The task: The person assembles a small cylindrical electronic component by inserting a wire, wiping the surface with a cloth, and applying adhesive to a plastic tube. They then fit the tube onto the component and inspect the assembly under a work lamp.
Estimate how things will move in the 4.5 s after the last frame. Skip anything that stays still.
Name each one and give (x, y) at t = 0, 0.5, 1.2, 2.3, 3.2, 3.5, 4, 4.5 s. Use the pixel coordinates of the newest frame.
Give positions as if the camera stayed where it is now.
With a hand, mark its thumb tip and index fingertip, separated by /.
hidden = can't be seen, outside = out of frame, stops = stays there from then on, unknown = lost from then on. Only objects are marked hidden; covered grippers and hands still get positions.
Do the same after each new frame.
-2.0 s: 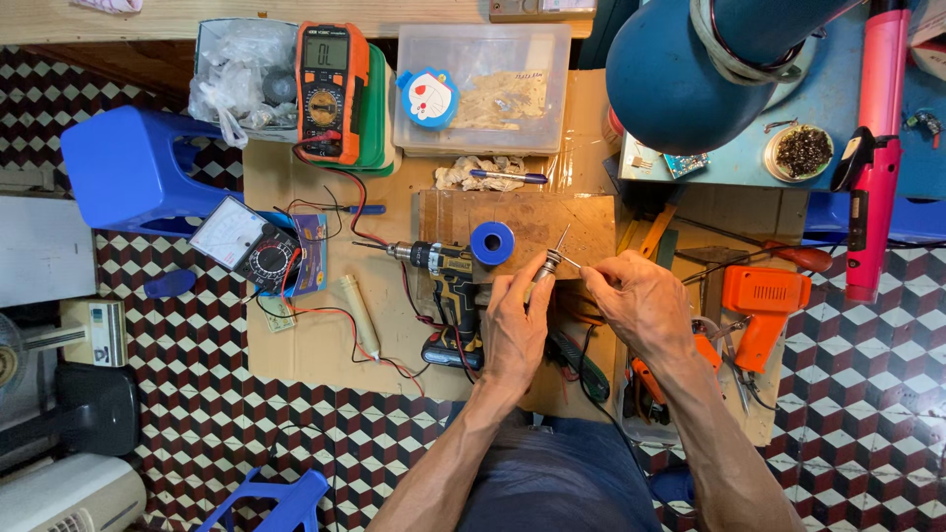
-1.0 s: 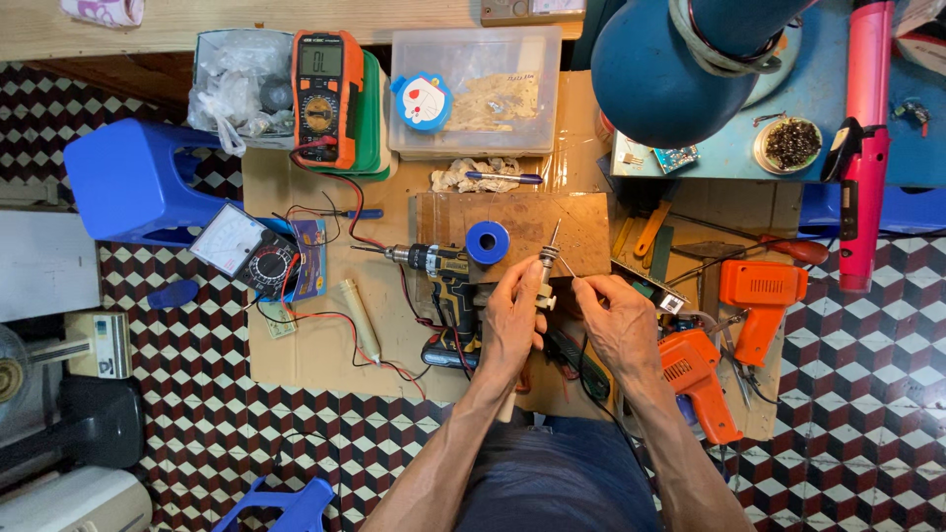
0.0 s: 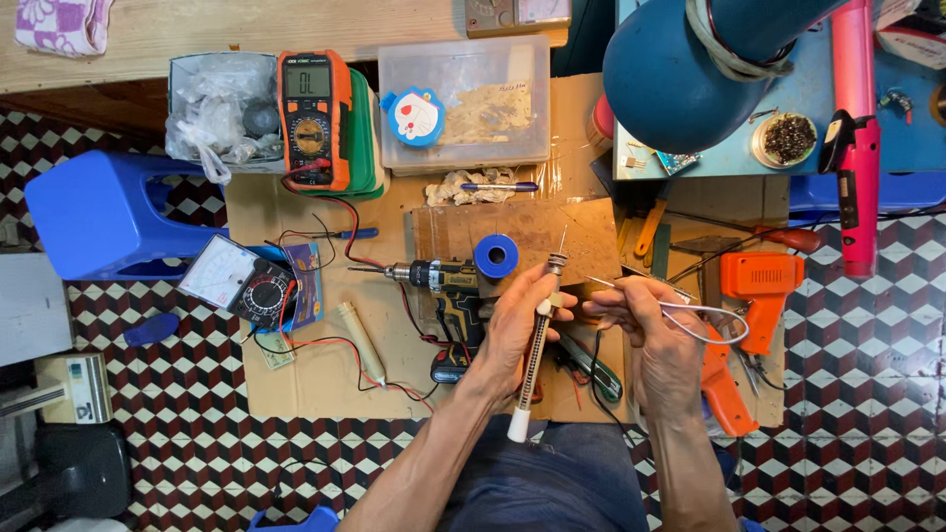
spring-loaded desoldering pump plunger with white cap: (545, 310) (550, 298) (551, 295) (550, 299) (560, 295) (569, 291) stops
looped metal wire pick: (680, 307) (620, 311) (596, 321) (599, 322) (613, 318) (621, 314) (632, 302) (666, 278)
left hand: (545, 278)/(554, 269) (550, 270)/(548, 259) (546, 267)/(546, 256) (541, 254)/(551, 263) (545, 248)/(560, 259) (551, 247)/(565, 256) (555, 244)/(574, 255) (558, 244)/(576, 256)
right hand: (634, 290)/(620, 279) (593, 284)/(592, 267) (568, 285)/(570, 264) (570, 287)/(570, 263) (581, 283)/(580, 261) (592, 275)/(590, 252) (604, 272)/(596, 253) (629, 256)/(614, 249)

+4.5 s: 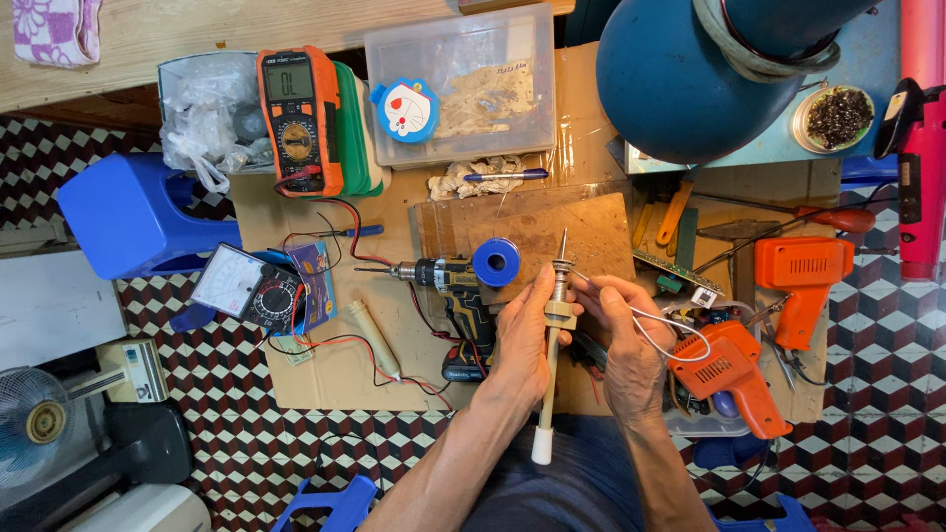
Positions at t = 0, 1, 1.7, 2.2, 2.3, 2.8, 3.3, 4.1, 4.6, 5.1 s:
spring-loaded desoldering pump plunger with white cap: (559, 316) (556, 313) (558, 315) (557, 313) (557, 313) (568, 314) (571, 309) (581, 311) stops
looped metal wire pick: (650, 316) (657, 298) (661, 300) (666, 288) (665, 286) (678, 289) (674, 291) (677, 293) (675, 334) (597, 338)
left hand: (541, 271)/(562, 281) (541, 266)/(564, 276) (555, 272)/(571, 280) (550, 270)/(568, 279) (551, 271)/(567, 279) (565, 275)/(571, 267) (570, 276)/(570, 266) (581, 276)/(577, 266) (580, 286)/(576, 267) (583, 290)/(570, 264)
right hand: (612, 291)/(598, 280) (618, 277)/(602, 272) (619, 279)/(606, 271) (619, 271)/(608, 261) (616, 270)/(605, 260) (628, 269)/(622, 259) (623, 272)/(616, 262) (628, 275)/(622, 265) (646, 322)/(621, 326) (574, 359)/(582, 335)

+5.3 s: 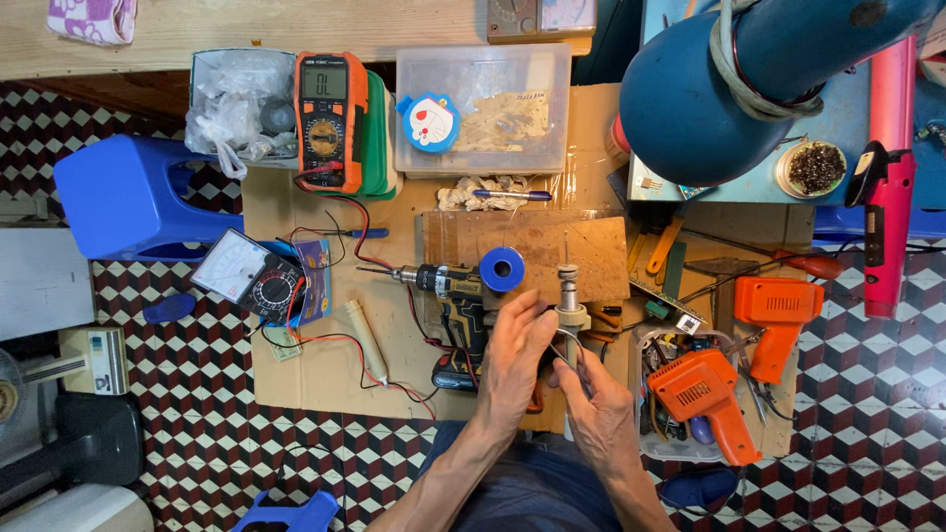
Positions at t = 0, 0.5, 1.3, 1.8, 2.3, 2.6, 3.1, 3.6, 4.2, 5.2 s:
spring-loaded desoldering pump plunger with white cap: (571, 319) (561, 319) (572, 335) (555, 307) (561, 289) (565, 287) (561, 284) (554, 285) (542, 292) (537, 297)
looped metal wire pick: (572, 349) (561, 352) (572, 373) (729, 341) (671, 319) (666, 310) (657, 307) (656, 303) (638, 306) (624, 316)
left hand: (543, 320)/(539, 297) (500, 319)/(510, 308) (565, 313)/(570, 294) (567, 305)/(560, 289) (578, 287)/(572, 268) (573, 289)/(577, 268) (568, 282)/(569, 263) (562, 282)/(557, 263) (556, 288)/(533, 277) (549, 291)/(527, 281)
right hand: (558, 366)/(556, 353) (552, 365)/(545, 357) (561, 384)/(557, 372) (715, 327)/(665, 321) (624, 293)/(628, 282) (619, 291)/(622, 280) (612, 285)/(614, 276) (610, 281)/(614, 273) (589, 296)/(590, 282) (581, 299)/(579, 283)

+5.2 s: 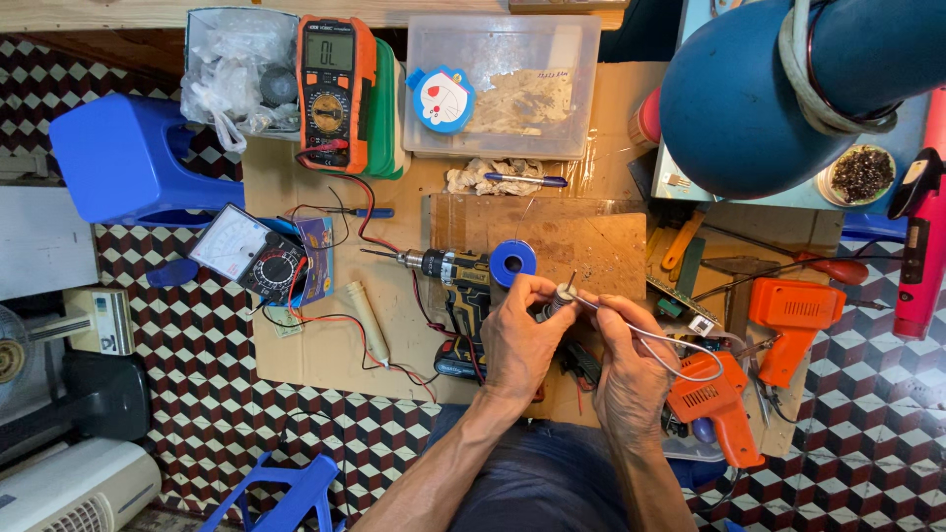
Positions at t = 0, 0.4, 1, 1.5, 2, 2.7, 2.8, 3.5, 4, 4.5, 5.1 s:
spring-loaded desoldering pump plunger with white cap: (560, 307) (555, 317) (562, 331) (574, 334) (547, 357) (597, 377) (601, 371) (524, 363) (587, 359) (594, 383) (550, 347)
looped metal wire pick: (653, 335) (649, 331) (662, 328) (592, 367) (557, 388) (605, 410) (606, 404) hidden hidden hidden hidden
crumpled white tissue: (470, 177) (470, 177) (470, 177) (470, 177) (470, 177) (470, 177) (470, 177) (471, 172) (471, 169) (472, 175) (586, 255)
left hand: (573, 303)/(550, 290) (566, 301)/(548, 285) (570, 304)/(566, 290) (563, 309)/(552, 275) (463, 348)/(487, 344) (577, 326)/(594, 331) (579, 322)/(600, 332) (500, 328)/(515, 311) (418, 179)/(418, 170) (417, 175)/(420, 178) (504, 276)/(532, 275)
right hand: (607, 314)/(607, 296) (605, 311)/(603, 294) (624, 303)/(615, 287) (578, 381)/(566, 373) (543, 400)/(547, 386) (596, 430)/(583, 437) (610, 421)/(586, 435) (626, 337)/(640, 315) (569, 372)/(594, 340) (600, 391)/(600, 365) (539, 359)/(563, 325)

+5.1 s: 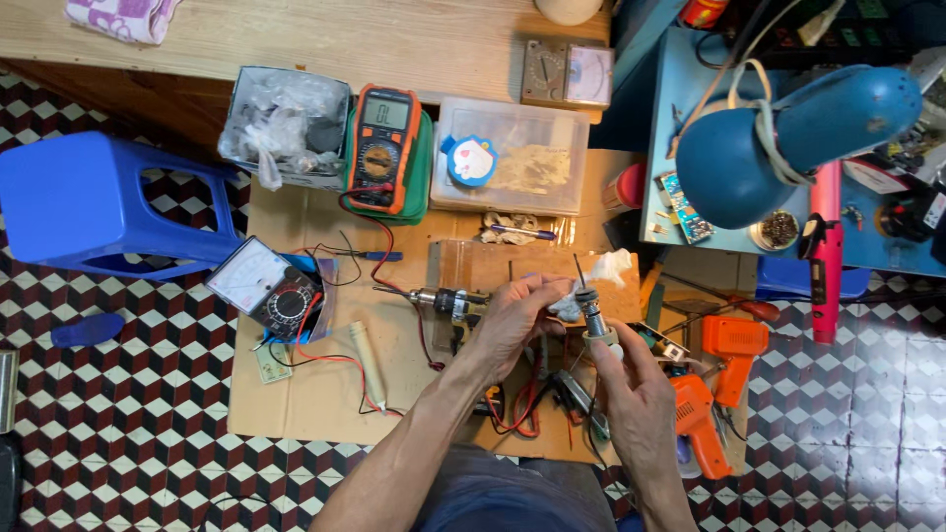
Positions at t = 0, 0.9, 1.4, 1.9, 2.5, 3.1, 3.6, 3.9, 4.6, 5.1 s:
spring-loaded desoldering pump plunger with white cap: (602, 340) (683, 325) (669, 321) (664, 326) (659, 322) (657, 321) (660, 326) (665, 326) (654, 326) (647, 312)
crumpled white tissue: (588, 287) (653, 288) (656, 284) (637, 290) (629, 269) (649, 284) (639, 291) (632, 284) (634, 277) (620, 272)
left hand: (564, 283)/(579, 285) (663, 277)/(677, 287) (644, 269)/(663, 279) (633, 276)/(649, 286) (630, 268)/(643, 274) (646, 269)/(667, 288) (630, 272)/(649, 285) (616, 271)/(638, 282) (623, 274)/(649, 286) (616, 264)/(634, 267)
right hand: (599, 347)/(606, 324) (685, 323)/(661, 318) (689, 320)/(656, 324) (688, 322)/(653, 321) (681, 314)/(647, 316) (668, 321)/(650, 314) (684, 318)/(653, 323) (689, 316)/(653, 320) (677, 317)/(648, 324) (674, 301)/(639, 308)

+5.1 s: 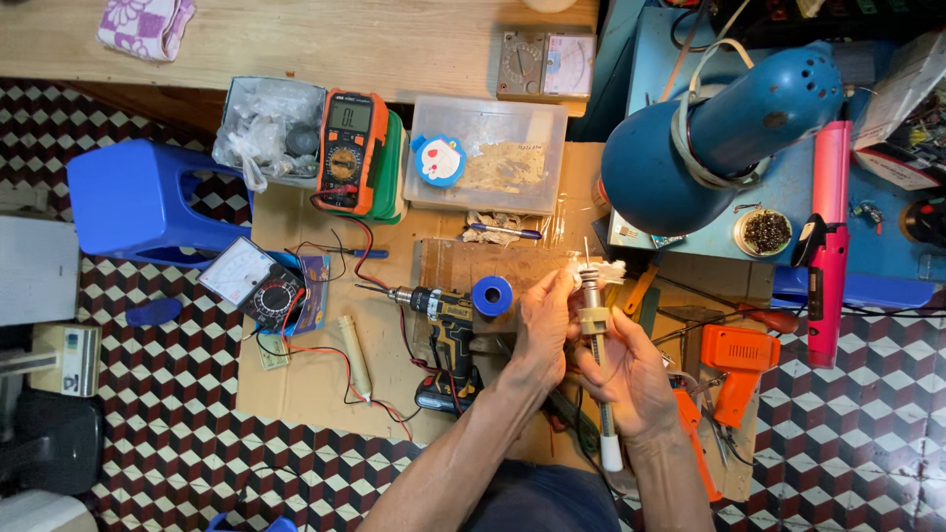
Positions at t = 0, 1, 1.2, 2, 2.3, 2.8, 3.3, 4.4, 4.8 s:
spring-loaded desoldering pump plunger with white cap: (593, 321) (596, 280) (597, 285) (581, 293) (576, 289) (572, 294) (577, 300) (575, 334) (573, 358)
crumpled white tissue: (602, 273) (583, 228) (585, 229) (575, 233) (576, 236) (585, 247) (571, 242) (581, 267) (583, 306)
left hand: (567, 268)/(590, 271) (568, 229)/(585, 223) (570, 226)/(591, 231) (558, 242)/(572, 247) (556, 240)/(572, 244) (550, 241)/(565, 249) (535, 256)/(553, 252) (551, 266)/(572, 270) (547, 290)/(563, 299)
right hand: (624, 310)/(584, 316) (607, 247)/(583, 253) (609, 254)/(581, 264) (585, 261)/(575, 266) (576, 265)/(570, 270) (588, 265)/(563, 269) (578, 272)/(569, 272) (586, 312)/(561, 306) (581, 322)/(553, 327)

